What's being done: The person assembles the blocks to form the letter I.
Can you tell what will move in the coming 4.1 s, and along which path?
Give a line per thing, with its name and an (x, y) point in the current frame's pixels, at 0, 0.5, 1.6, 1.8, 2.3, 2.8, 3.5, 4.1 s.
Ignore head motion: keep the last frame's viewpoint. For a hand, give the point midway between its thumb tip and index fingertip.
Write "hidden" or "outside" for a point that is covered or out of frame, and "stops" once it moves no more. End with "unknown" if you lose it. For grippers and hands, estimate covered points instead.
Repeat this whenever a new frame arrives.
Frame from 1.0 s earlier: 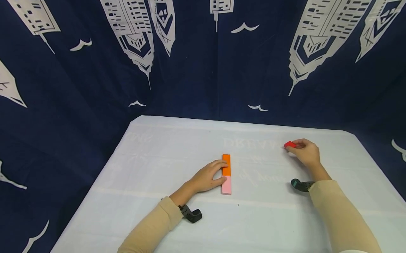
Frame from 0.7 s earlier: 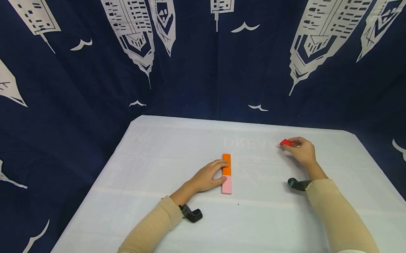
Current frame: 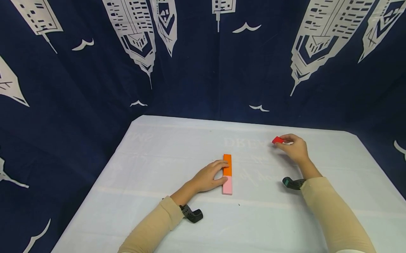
small red block: (278, 141) (269, 140) (250, 140) (246, 140) (240, 142) (236, 143) (232, 146) (229, 147)
right hand: (283, 141) (273, 140) (255, 140) (252, 141) (245, 142) (241, 144) (236, 146) (233, 147)

